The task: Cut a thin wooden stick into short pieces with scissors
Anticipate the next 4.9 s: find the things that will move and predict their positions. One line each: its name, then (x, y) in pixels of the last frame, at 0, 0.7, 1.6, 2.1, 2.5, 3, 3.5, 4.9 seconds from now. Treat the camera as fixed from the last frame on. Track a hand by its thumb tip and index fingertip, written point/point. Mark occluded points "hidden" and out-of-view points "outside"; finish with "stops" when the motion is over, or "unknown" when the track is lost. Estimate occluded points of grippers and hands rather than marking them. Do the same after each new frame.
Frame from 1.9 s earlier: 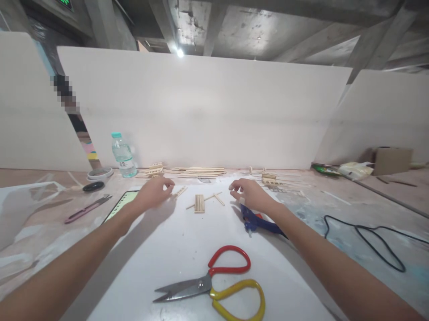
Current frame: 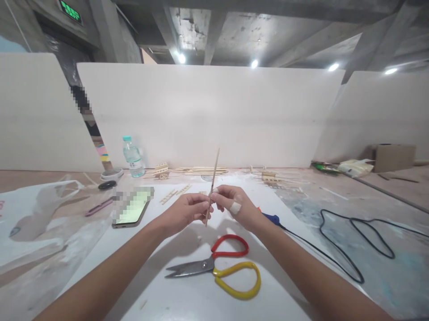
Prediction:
long thin wooden stick: (212, 187) (198, 202) (192, 199) (193, 201) (194, 200) (197, 199) (195, 199) (202, 200)
short wooden stick piece: (221, 196) (221, 196) (221, 196) (218, 197) (203, 204) (193, 208) (199, 214) (200, 224)
left hand: (211, 205)/(213, 210) (200, 200)/(203, 197) (195, 195)/(196, 196) (196, 196)/(198, 198) (196, 198)/(199, 199) (199, 209)/(200, 211) (198, 212)/(199, 215) (202, 217)/(202, 220)
right hand: (211, 196)/(213, 204) (233, 217)/(227, 205) (233, 193)/(233, 196) (217, 195)/(218, 194) (204, 205)/(210, 213) (202, 218)/(199, 223) (201, 217)/(200, 222) (203, 220)/(203, 222)

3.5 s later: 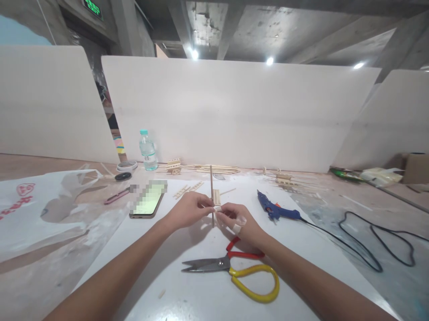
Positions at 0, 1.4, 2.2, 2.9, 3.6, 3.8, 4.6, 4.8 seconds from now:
scissors with red and yellow handles: (229, 264) (229, 264) (229, 264) (229, 264) (229, 264) (229, 264) (269, 225) (263, 226)
short wooden stick piece: (214, 210) (216, 221) stops
left hand: (215, 209)/(216, 212) (219, 214)/(218, 217) (217, 214)/(219, 218) (217, 217)/(217, 219) (216, 217)/(216, 221) stops
right hand: (218, 214)/(216, 219) (220, 217)/(219, 219) (219, 218)/(219, 219) (219, 218)/(219, 220) (235, 243)/(235, 238) (257, 279)/(251, 262) (273, 237)/(285, 232) (265, 240)/(275, 233)

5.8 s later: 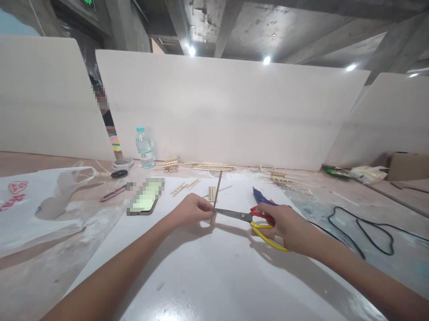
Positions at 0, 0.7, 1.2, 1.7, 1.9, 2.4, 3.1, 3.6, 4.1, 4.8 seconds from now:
scissors with red and yellow handles: (251, 218) (254, 214) (285, 194) (276, 197) (273, 198) (239, 211) (231, 210) (231, 209) (231, 214) (233, 214)
long thin wooden stick: (217, 195) (221, 188) (267, 160) (259, 166) (256, 168) (223, 173) (229, 182) (225, 184) (234, 187) (231, 186)
short wooden stick piece: (213, 218) (214, 213) (221, 197) hidden hidden hidden hidden hidden hidden hidden
left hand: (210, 215)/(214, 220) (214, 213)/(214, 216) (223, 190)/(222, 191) (220, 181)/(221, 182) (227, 174)/(228, 177) (206, 191)/(209, 189) (212, 196)/(220, 197) (211, 198)/(214, 197) (211, 205)/(218, 208) (212, 205)/(216, 208)
right hand: (253, 229)/(262, 223) (259, 224)/(267, 223) (282, 205)/(291, 210) unknown

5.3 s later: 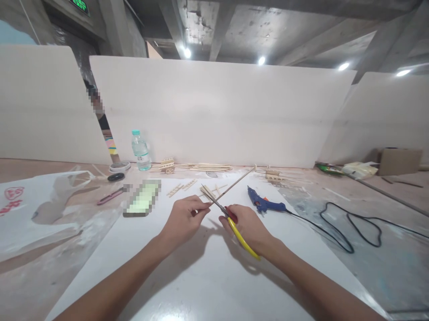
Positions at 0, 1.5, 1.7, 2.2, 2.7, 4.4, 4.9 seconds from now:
scissors with red and yellow handles: (227, 215) (226, 211) (227, 212) (225, 196) (224, 207) stops
left hand: (209, 209)/(215, 210) (209, 208)/(213, 209) (210, 207)/(212, 205) (231, 231)/(230, 217) (228, 229)/(236, 226) (225, 243)/(235, 251) (220, 239)/(235, 251)
right hand: (224, 218)/(237, 224) (220, 224)/(225, 215) (220, 228)/(225, 216) (221, 215)/(226, 206) (231, 219)/(233, 217) (230, 197)/(217, 221) (218, 241)/(220, 232)

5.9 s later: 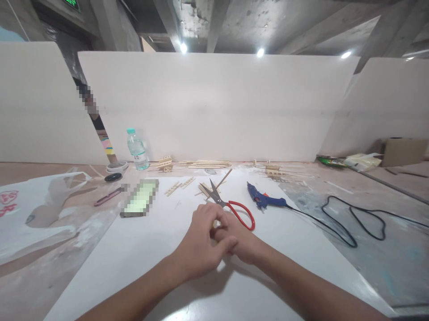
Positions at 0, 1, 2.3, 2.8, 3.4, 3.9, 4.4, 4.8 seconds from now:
scissors with red and yellow handles: (221, 203) (221, 203) (221, 203) (225, 197) (227, 197) (228, 200) (220, 205) (222, 211)
long thin wooden stick: (222, 181) (222, 181) (214, 184) (218, 181) (211, 187) (221, 183) (225, 179) (227, 182)
left hand: (228, 238)/(228, 231) (241, 245)/(247, 217) (210, 220)/(221, 221) (190, 192)/(198, 188) (192, 192)/(196, 191) (188, 191)/(199, 187) (201, 200)/(207, 204) (203, 203)/(209, 211)
right hand: (218, 241)/(213, 229) (236, 192)/(211, 200) (226, 210)/(227, 208) (226, 198)/(221, 217) (226, 201)/(219, 215) (221, 208)/(226, 226) (218, 218)/(221, 215) (212, 229)/(221, 209)

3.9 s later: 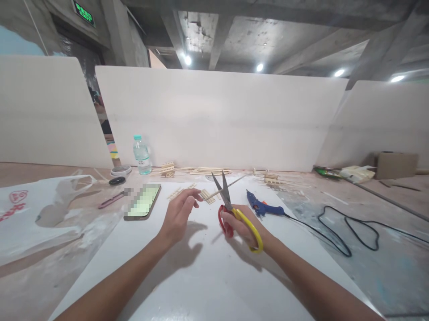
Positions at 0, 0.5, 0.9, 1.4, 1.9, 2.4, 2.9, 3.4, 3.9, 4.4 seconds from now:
scissors with red and yellow handles: (229, 205) (221, 210) (223, 216) (225, 218) (227, 218) (227, 216) (226, 218) (225, 215) (234, 224) (227, 235)
long thin wooden stick: (223, 189) (226, 186) (228, 188) (226, 193) (229, 191) (227, 191) (230, 194) (223, 188) (203, 167) (211, 207)
left hand: (193, 195)/(202, 192) (204, 205)/(209, 209) (205, 208)/(211, 216) (209, 212)/(211, 221) (209, 211)/(210, 223) (211, 213)/(213, 215) (210, 217)/(212, 223) (206, 212)/(209, 212) (186, 188)/(188, 189) (201, 208)/(202, 217)
right hand: (222, 213)/(227, 230) (219, 223)/(222, 220) (213, 233)/(221, 214) (229, 223)/(229, 225) (217, 235)/(222, 215) (226, 219)/(235, 225) (218, 226)/(228, 223) (220, 223)/(227, 222) (238, 245)/(240, 229) (213, 209)/(216, 216)

